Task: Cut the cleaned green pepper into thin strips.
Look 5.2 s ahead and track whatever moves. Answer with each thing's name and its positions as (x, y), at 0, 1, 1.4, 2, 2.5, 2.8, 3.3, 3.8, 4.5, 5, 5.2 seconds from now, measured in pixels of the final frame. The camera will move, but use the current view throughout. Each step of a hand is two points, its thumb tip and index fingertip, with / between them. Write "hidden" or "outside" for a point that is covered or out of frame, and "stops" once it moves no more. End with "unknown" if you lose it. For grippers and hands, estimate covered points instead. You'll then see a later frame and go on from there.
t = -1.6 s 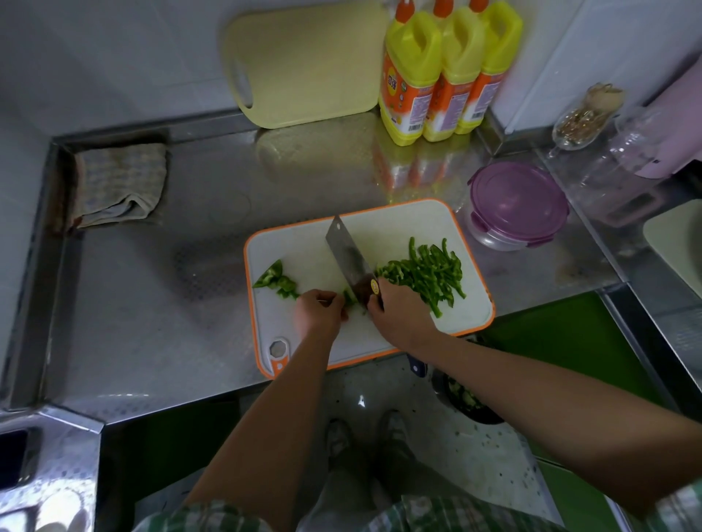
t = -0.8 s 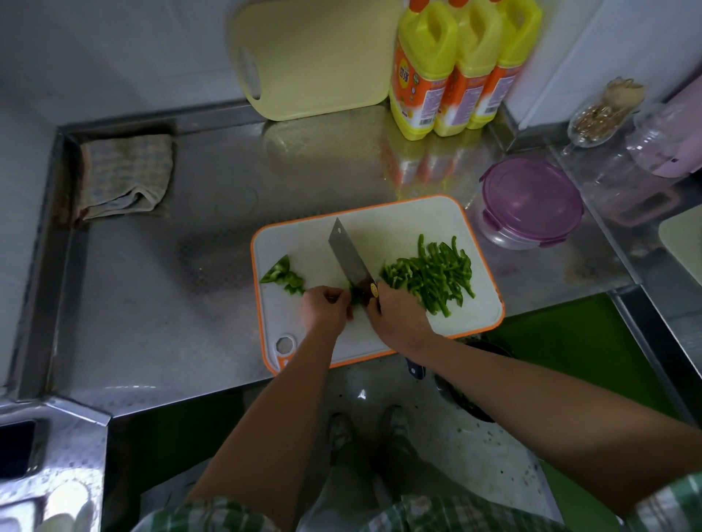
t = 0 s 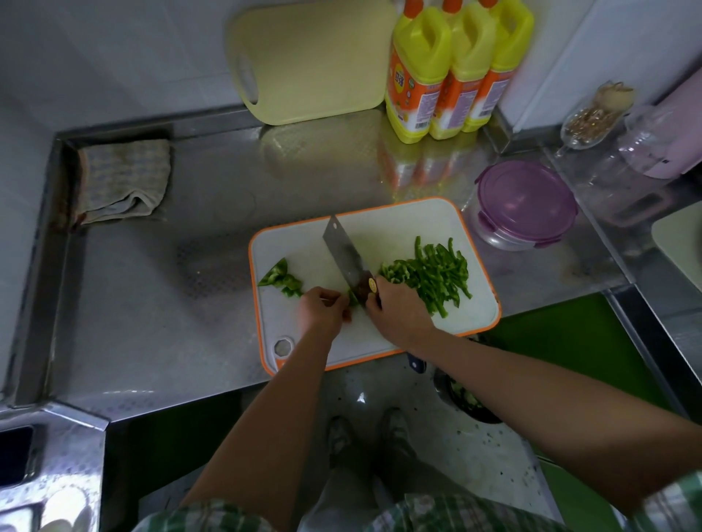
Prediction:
steel cleaver with dark handle: (351, 262) (355, 261) (350, 267) (341, 267) (347, 265) (346, 272) (345, 265) (346, 273) (352, 267) (345, 272) (345, 275)
left hand: (346, 296)/(340, 298) (346, 297)/(345, 301) (342, 298)/(344, 303) (344, 302)/(339, 303) (343, 302)/(341, 309) stops
right hand: (370, 291)/(376, 296) (371, 286)/(374, 284) (368, 298)/(374, 303) (361, 298)/(366, 300) (368, 295)/(374, 300) (367, 304)/(372, 310) (365, 292)/(369, 293) (368, 303)/(374, 310) (370, 293)/(374, 295) (366, 301)/(373, 308) (366, 303)/(372, 308)

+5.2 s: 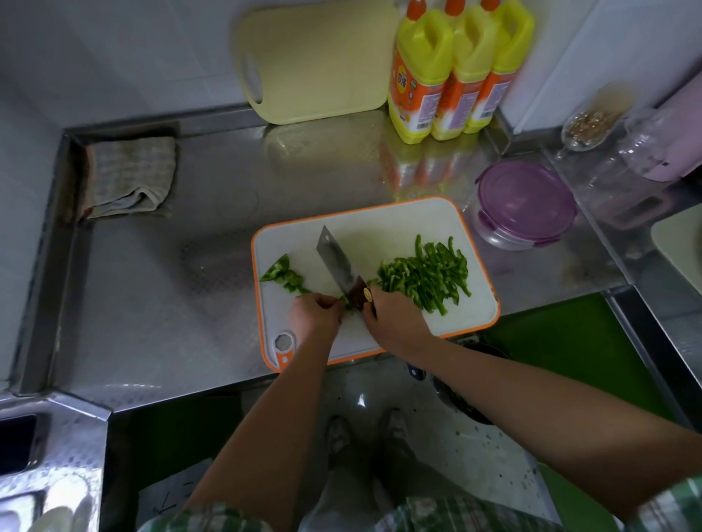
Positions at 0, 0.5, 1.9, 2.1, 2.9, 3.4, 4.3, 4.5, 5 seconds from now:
right hand: (366, 299)/(372, 304) (362, 292)/(367, 296) (373, 293)/(378, 297) (372, 293)/(377, 298) (371, 288)/(376, 292) (365, 290)/(368, 290) (371, 297)/(376, 306) (367, 297)/(371, 302) (364, 292)/(367, 294)

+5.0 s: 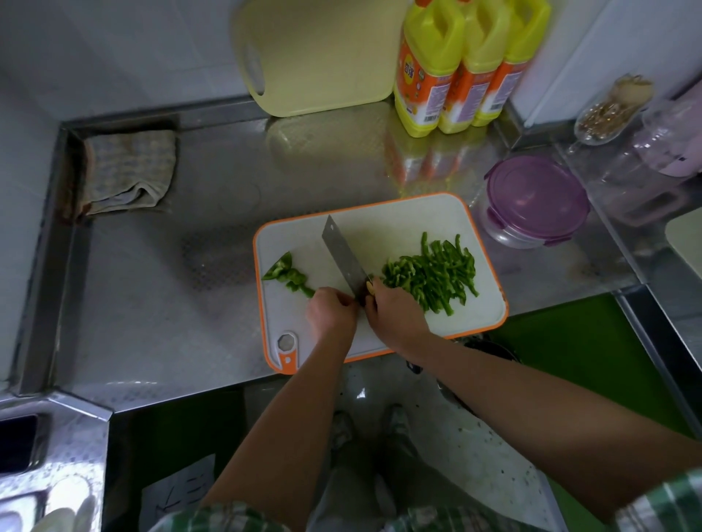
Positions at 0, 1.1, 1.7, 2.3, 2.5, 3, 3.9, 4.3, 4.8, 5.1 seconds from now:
steel cleaver with dark handle: (349, 261) (353, 261) (346, 259) (368, 255) (370, 250) (370, 261) (363, 257) (375, 253) (368, 261) (380, 255)
narrow green pepper piece: (306, 290) (306, 290) (306, 290) (306, 290) (306, 290) (306, 290) (305, 290) (358, 294) (363, 292) (367, 299)
left hand: (354, 301)/(356, 309) (347, 293)/(346, 291) (345, 294)/(352, 294) (360, 286)/(365, 285) (370, 289)/(373, 291) (349, 290)/(351, 286) (320, 289)/(290, 291) (361, 300)/(352, 291) (352, 295)/(349, 275) (355, 291)/(348, 285)
right hand: (368, 292)/(372, 294) (376, 288)/(381, 289) (365, 288)/(371, 290) (388, 287)/(392, 290) (388, 279)/(394, 283) (389, 289)/(394, 297) (381, 286)/(387, 289) (389, 282)/(395, 286) (391, 290)/(396, 294) (400, 287)/(407, 296)

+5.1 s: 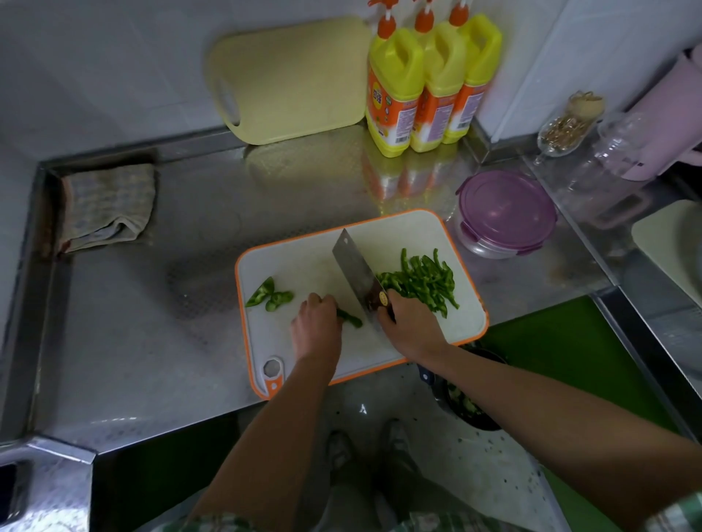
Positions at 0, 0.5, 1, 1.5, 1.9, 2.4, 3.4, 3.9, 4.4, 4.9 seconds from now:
steel cleaver with dark handle: (360, 274) (358, 279) (350, 286) (352, 285) (350, 284) (343, 276) (370, 276) (344, 269) (341, 269) (352, 282)
bunch of green pepper chunks: (269, 295) (269, 295) (269, 295) (269, 295) (269, 295) (269, 295) (269, 295) (276, 294) (280, 296) (295, 306)
left hand: (338, 311)/(331, 306) (354, 318)/(353, 327) (345, 319)/(344, 310) (353, 313)/(346, 313) (350, 317)/(344, 308) (352, 313)/(350, 308) (331, 322)/(324, 311) (272, 302)/(265, 286) (267, 304)/(263, 294) (298, 307)/(288, 301)
right hand: (381, 304)/(389, 313) (378, 306)/(386, 317) (375, 312)/(381, 316) (375, 314)/(379, 315) (373, 316)/(376, 318) (366, 308)/(370, 311) (388, 302)/(394, 306) (357, 293)/(363, 297) (357, 291)/(364, 295) (371, 310)/(376, 312)

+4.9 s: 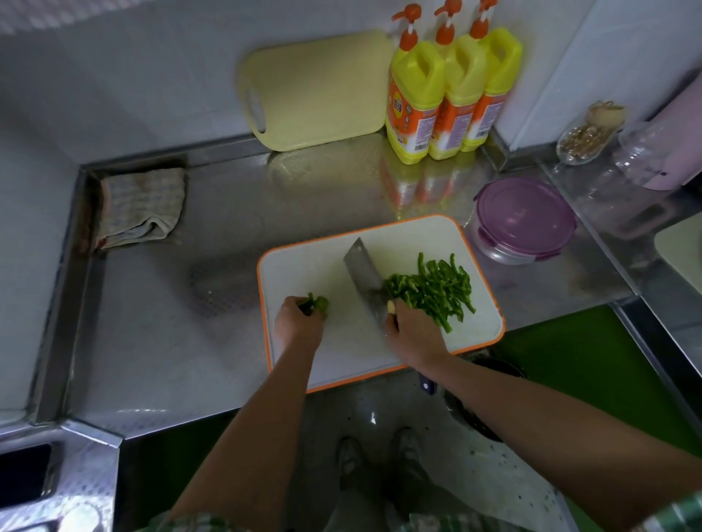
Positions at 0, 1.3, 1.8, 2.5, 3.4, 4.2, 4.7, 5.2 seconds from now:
bunch of green pepper chunks: (314, 305) (348, 306) (364, 311) stops
left hand: (317, 306)/(307, 300) (348, 314)/(343, 293) (362, 313)/(355, 306) (362, 314)/(358, 310) (357, 314)/(357, 313) (357, 308)/(354, 309) stops

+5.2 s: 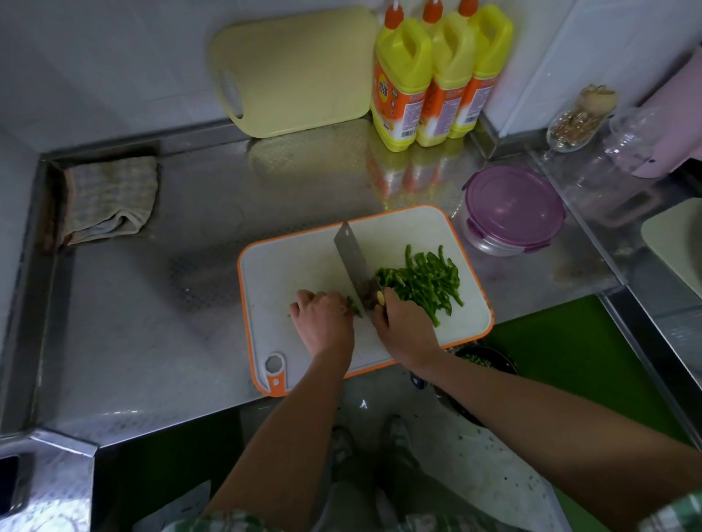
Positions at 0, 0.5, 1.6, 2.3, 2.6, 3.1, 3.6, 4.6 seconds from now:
steel cleaver with dark handle: (358, 268) (350, 270) (353, 264) (360, 272) (346, 282) (344, 280) (336, 281) (343, 275)
bunch of green pepper chunks: (352, 306) (354, 304) (350, 305) (343, 317) (338, 318) (343, 310) stops
left hand: (344, 305)/(342, 306) (341, 301)/(343, 303) (341, 302)/(343, 298) (327, 323)/(335, 307) (323, 316)/(313, 312) (346, 307)/(342, 317) (345, 307)/(343, 323) (342, 303)/(341, 315)
right hand: (378, 302)/(382, 305) (373, 303)/(377, 306) (373, 295)/(379, 299) (377, 302)/(384, 308) (371, 309)/(379, 316) (371, 307)/(376, 307) (362, 310)/(367, 311) (367, 304)/(373, 308)

